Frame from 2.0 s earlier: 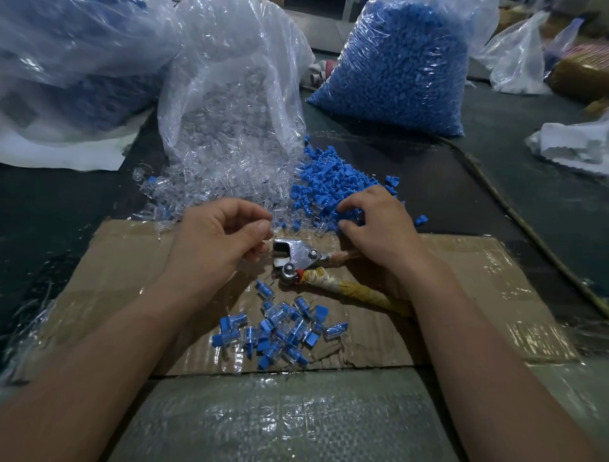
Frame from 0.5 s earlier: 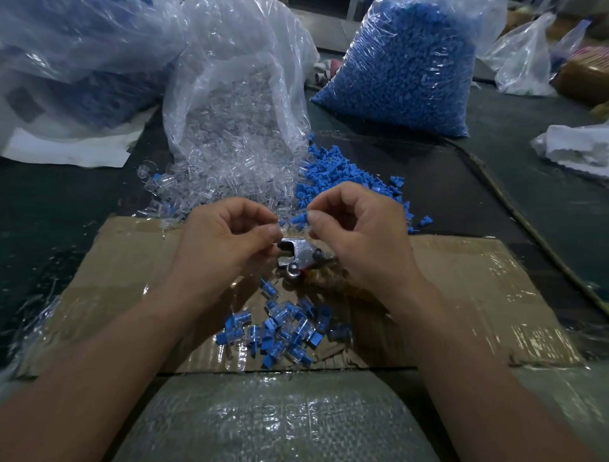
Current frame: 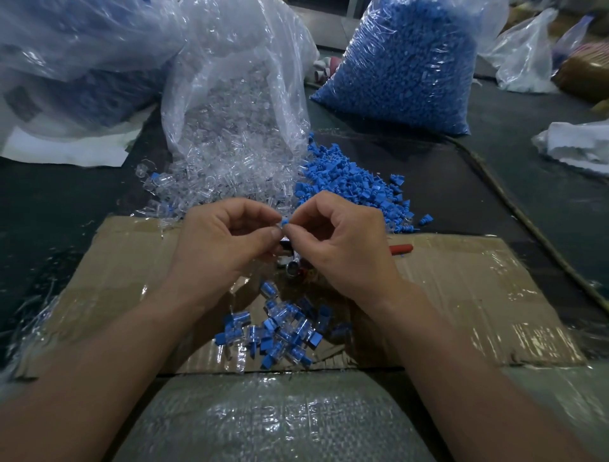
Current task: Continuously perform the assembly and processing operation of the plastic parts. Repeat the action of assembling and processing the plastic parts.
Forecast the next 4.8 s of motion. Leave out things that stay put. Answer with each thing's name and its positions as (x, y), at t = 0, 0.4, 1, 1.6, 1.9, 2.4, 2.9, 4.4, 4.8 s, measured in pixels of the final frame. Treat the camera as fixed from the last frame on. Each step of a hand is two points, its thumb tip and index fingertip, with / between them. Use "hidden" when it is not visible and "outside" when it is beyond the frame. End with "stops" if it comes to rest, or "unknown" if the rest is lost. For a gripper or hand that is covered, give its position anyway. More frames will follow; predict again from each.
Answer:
pliers with taped handles: (299, 268) (299, 268) (299, 268) (299, 268) (329, 269) (326, 253) (320, 221) (329, 230) (327, 258)
small blue plastic insert: (285, 222) (281, 228) (286, 228) (273, 219) (272, 220) (262, 214) (263, 207) (258, 205) (306, 276)
small clear plastic housing: (281, 227) (279, 230) (285, 230) (269, 224) (269, 225) (262, 219) (265, 214) (259, 212) (298, 272)
left hand: (285, 234)/(285, 218) (277, 234)/(281, 225) (280, 246)/(282, 233) (271, 230)/(271, 223) (268, 233)/(269, 224) (261, 227)/(258, 217) (261, 218)/(258, 211) (257, 213)/(253, 206) (293, 279)/(301, 263)
right hand: (283, 222)/(288, 221) (275, 240)/(268, 204) (288, 231)/(282, 211) (337, 256)/(334, 225) (338, 311)/(331, 249) (343, 260)/(338, 245) (327, 249)/(327, 223) (335, 253)/(325, 229) (322, 296)/(324, 243)

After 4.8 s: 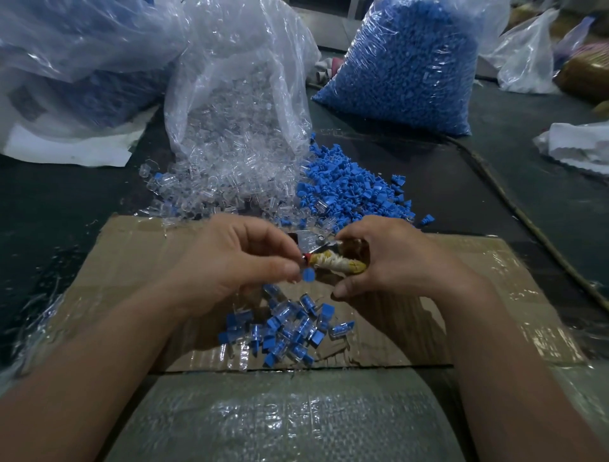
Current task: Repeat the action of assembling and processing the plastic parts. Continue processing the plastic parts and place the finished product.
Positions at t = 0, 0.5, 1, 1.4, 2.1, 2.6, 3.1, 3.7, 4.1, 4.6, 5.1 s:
small blue plastic insert: hidden hidden hidden hidden hidden hidden hidden (363, 212) (324, 209) (287, 226) (285, 227)
small clear plastic housing: hidden hidden hidden (242, 204) (252, 214) (264, 218) (264, 225) (268, 225) (275, 222) (284, 229) (284, 230)
left hand: (295, 278)/(303, 262) (223, 203)/(226, 179) (235, 217)/(237, 202) (243, 207)/(246, 188) (256, 222)/(264, 191) (265, 219)/(265, 193) (258, 226)/(266, 215) (263, 226)/(266, 221) (270, 229)/(273, 220) (286, 235)/(286, 222) (280, 234)/(291, 220)
right hand: (324, 295)/(326, 243) (325, 274)/(327, 234) (360, 211)/(365, 215) (387, 196)/(390, 204) (372, 223)/(367, 219) (375, 227)/(364, 213) (368, 216)/(358, 205) (364, 213)/(354, 200) (316, 216)/(321, 209) (283, 227)/(286, 221) (280, 239)/(278, 208)

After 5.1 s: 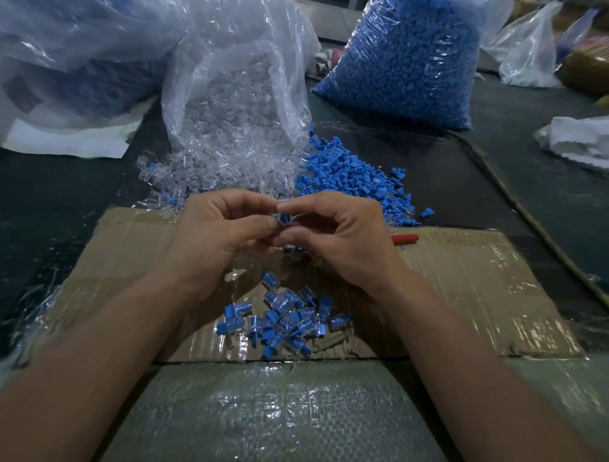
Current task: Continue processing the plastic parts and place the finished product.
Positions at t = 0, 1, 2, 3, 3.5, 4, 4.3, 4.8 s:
pliers with taped handles: (300, 254) (300, 254) (333, 256) (333, 241) (341, 191) (317, 214) stops
small blue plastic insert: (285, 218) (285, 224) (279, 215) (270, 207) (266, 200) (264, 196) (261, 198) (257, 195)
small clear plastic housing: (283, 221) (283, 227) (278, 222) (272, 214) (268, 208) (267, 203) (265, 204) (261, 201)
left hand: (279, 225)/(290, 210) (283, 230)/(286, 222) (276, 223)/(277, 216) (266, 217)/(268, 212) (262, 208)/(261, 200) (265, 203)/(263, 197) (267, 203)/(263, 197) (264, 198)/(261, 192)
right hand: (279, 230)/(277, 199) (286, 229)/(278, 205) (325, 237)/(329, 214) (354, 256)/(343, 245) (348, 224)/(349, 198) (321, 243)/(325, 216) (314, 243)/(318, 225) (318, 241)/(320, 223)

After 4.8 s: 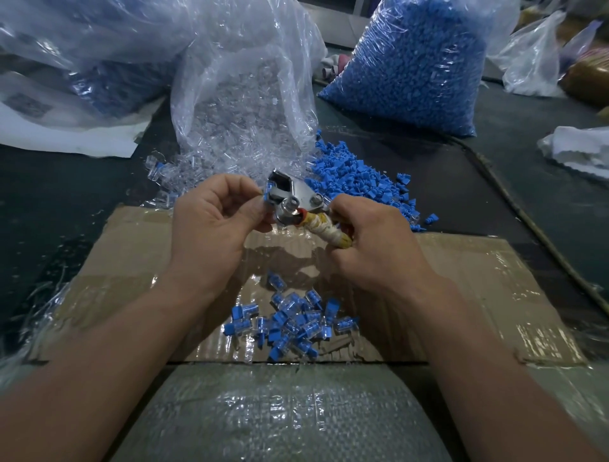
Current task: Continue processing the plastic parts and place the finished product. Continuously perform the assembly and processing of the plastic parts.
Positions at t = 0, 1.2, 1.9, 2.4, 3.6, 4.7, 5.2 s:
pliers with taped handles: (321, 219) (341, 247) (347, 257) (310, 254) stops
small blue plastic insert: (266, 198) (297, 298) hidden hidden hidden hidden hidden
small blue plastic insert: hidden hidden hidden hidden (392, 203) (290, 223) (291, 220)
small clear plastic housing: hidden hidden hidden (262, 202) (275, 216) (287, 225) (289, 221)
left hand: (273, 200)/(270, 195) (294, 290)/(299, 281) (238, 212)/(233, 198) (265, 207)/(261, 196) (270, 219)/(270, 215) (290, 229)/(297, 216) (294, 226)/(295, 215)
right hand: (324, 244)/(327, 227) (337, 282)/(339, 230) (337, 289)/(337, 226) (387, 193)/(393, 202) (388, 198)/(387, 200) (289, 224)/(292, 220) (284, 227)/(283, 206)

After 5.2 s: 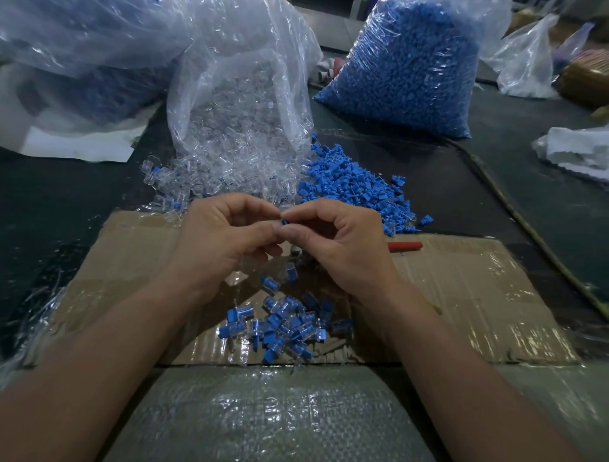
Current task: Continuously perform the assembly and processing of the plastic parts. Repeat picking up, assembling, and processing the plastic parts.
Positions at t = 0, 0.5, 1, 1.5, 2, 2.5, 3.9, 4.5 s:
pliers with taped handles: (303, 255) (303, 255) (303, 255) (333, 256) (340, 260) (335, 243) (311, 226) (333, 226)
small blue plastic insert: (285, 223) (290, 228) (290, 229) (276, 219) (269, 211) (264, 209) (261, 205) (266, 203)
small clear plastic housing: (283, 225) (288, 230) (289, 231) (275, 225) (270, 217) (265, 215) stops
left hand: (287, 230)/(289, 218) (281, 233)/(292, 223) (284, 235)/(292, 224) (272, 225)/(277, 219) (264, 218)/(264, 210) (259, 217)/(259, 208) (264, 209)/(263, 206) (265, 211)/(264, 204)
right hand: (278, 230)/(276, 209) (286, 234)/(285, 211) (287, 235)/(286, 212) (318, 236)/(320, 221) (344, 296)/(340, 244) (353, 256)/(351, 246) (313, 253)/(309, 229) (342, 258)/(329, 230)

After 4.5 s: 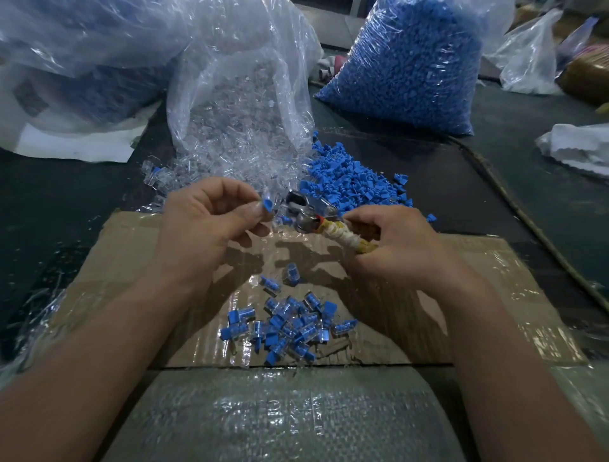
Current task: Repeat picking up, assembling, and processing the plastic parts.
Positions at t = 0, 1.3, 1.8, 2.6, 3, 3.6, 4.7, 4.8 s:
pliers with taped handles: (335, 227) (344, 268) stops
small blue plastic insert: hidden hidden hidden (379, 225) (379, 201) (326, 210) (293, 229) (293, 229)
small clear plastic housing: hidden hidden (238, 214) (261, 214) (268, 214) (277, 224) (291, 231) (291, 231)
left hand: (267, 212)/(265, 204) (238, 214)/(250, 193) (241, 210)/(243, 203) (257, 222)/(267, 194) (260, 214)/(263, 213) (273, 224)/(273, 223) (288, 235)/(289, 226) (287, 233)/(288, 224)
right hand: (344, 258)/(331, 230) (369, 217)/(379, 222) (392, 199)/(397, 207) (375, 223)/(376, 220) (371, 200)/(379, 198) (323, 216)/(322, 208) (286, 240)/(288, 221) (286, 241)/(287, 215)

